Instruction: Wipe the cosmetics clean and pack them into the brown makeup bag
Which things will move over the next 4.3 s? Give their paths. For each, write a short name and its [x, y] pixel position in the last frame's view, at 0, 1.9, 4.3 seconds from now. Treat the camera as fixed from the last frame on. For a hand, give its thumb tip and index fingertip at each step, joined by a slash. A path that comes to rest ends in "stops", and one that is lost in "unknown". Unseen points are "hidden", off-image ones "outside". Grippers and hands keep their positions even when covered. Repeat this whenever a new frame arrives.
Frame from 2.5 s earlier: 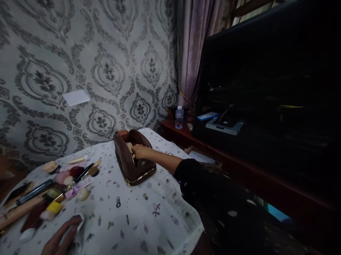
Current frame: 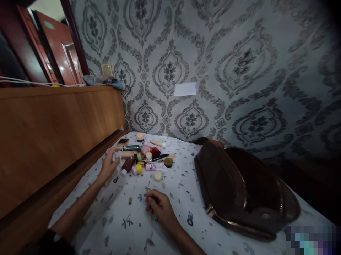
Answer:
white wipe: [116, 157] hidden [233, 226]
left hand: [117, 156]/[119, 150] [190, 194]/[196, 191] [228, 230]/[242, 210]
right hand: [146, 197]/[144, 198] [222, 201]/[202, 185] [240, 199]/[237, 194]

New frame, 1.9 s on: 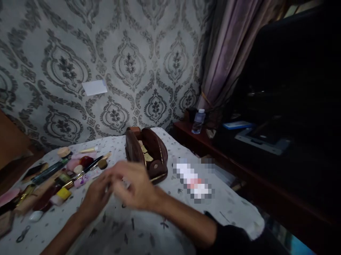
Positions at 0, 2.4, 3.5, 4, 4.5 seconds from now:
left hand: [112, 182]/[119, 177] [143, 188]/[147, 169] [100, 205]/[103, 198] [76, 197]/[80, 190] [73, 195]/[77, 187]
right hand: [114, 176]/[101, 173] [147, 163]/[145, 160] [104, 196]/[99, 199] [92, 188]/[89, 187] [90, 193]/[82, 189]

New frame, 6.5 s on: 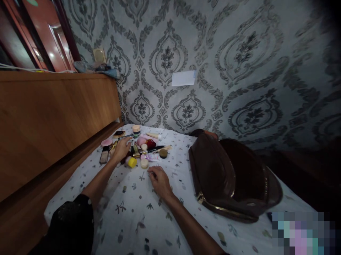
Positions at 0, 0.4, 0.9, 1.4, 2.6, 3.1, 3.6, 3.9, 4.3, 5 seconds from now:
white wipe: hidden hidden [135, 168] [146, 185] [149, 186] [150, 191] [151, 190] [151, 189] [153, 189] [149, 185]
small jar with yellow lid: [131, 162] [133, 165] [139, 172] [154, 191] [160, 185] [163, 185] [164, 183] [164, 185] [165, 187] [161, 187]
left hand: [130, 142]/[133, 138] [131, 161]/[136, 155] [141, 175]/[144, 163] [145, 184]/[152, 174] [154, 186]/[153, 181] [155, 189]/[149, 183] [155, 189]/[149, 183] [154, 188]/[149, 182] [150, 191]/[155, 188] [146, 186]/[150, 183]
right hand: [152, 174]/[147, 172] [152, 174]/[146, 172] [146, 175]/[146, 167] [153, 195]/[155, 180] [157, 190]/[162, 179] [158, 188]/[165, 181] [160, 187]/[166, 181] [161, 188]/[166, 182] [160, 188]/[166, 184] [161, 187]/[162, 183]

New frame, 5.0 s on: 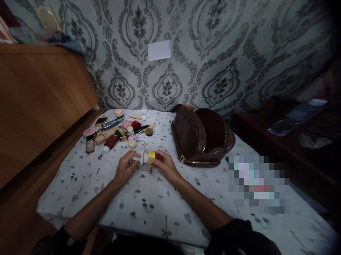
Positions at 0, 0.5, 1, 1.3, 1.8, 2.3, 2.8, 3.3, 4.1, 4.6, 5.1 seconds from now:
white wipe: [140, 159] [139, 160] [146, 162] [142, 160] [138, 160] [138, 162] [138, 167] [191, 168] hidden hidden hidden
small jar with yellow lid: [150, 157] [145, 164] [153, 156] [148, 157] [142, 167] [146, 163] [150, 166] [229, 126] hidden hidden hidden
left hand: [137, 161]/[141, 158] [138, 160]/[142, 156] [142, 163]/[148, 161] [138, 162]/[146, 160] [136, 160]/[144, 158] [137, 160]/[143, 157] [137, 160]/[139, 164] [200, 166]/[200, 151] [205, 173]/[212, 158] [202, 174]/[210, 159] [202, 172]/[210, 155]
right hand: [150, 158]/[151, 155] [147, 165]/[146, 155] [152, 155]/[154, 151] [146, 165]/[146, 151] [144, 173]/[142, 152] [145, 169]/[144, 152] [146, 175]/[148, 160] [220, 132]/[222, 115] [210, 152]/[203, 143] [206, 150]/[202, 146] [208, 144]/[205, 139]

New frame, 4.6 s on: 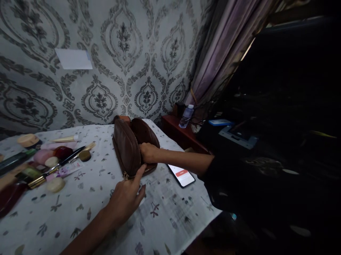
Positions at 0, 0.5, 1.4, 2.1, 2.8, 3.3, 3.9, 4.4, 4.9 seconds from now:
bunch of black and gold makeup brushes and pencils: [68, 159] [68, 159] [68, 159] [68, 159] [68, 159] [68, 159] [66, 160] [58, 167] [56, 169]
left hand: [142, 185]/[145, 166] [141, 184]/[144, 163] [75, 216]/[81, 208] [53, 181]/[57, 173] [43, 182]/[50, 176] [41, 185]/[48, 177] [42, 187]/[48, 181] [45, 186]/[50, 182] [38, 187]/[39, 177]
right hand: [142, 158]/[139, 154] [142, 153]/[140, 148] [112, 222]/[118, 228] [71, 198]/[72, 198] [72, 200]/[72, 202] [75, 170]/[73, 169] [78, 155]/[77, 150] [80, 156]/[74, 154] [78, 158]/[72, 156]

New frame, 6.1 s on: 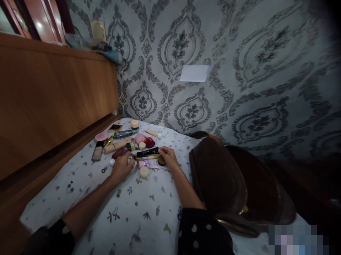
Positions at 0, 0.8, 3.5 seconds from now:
left hand: [133, 159]/[134, 158] [140, 165]/[143, 165] [141, 165]/[143, 165]
right hand: [158, 149]/[158, 151] [158, 147]/[155, 147] [159, 163]/[156, 155]

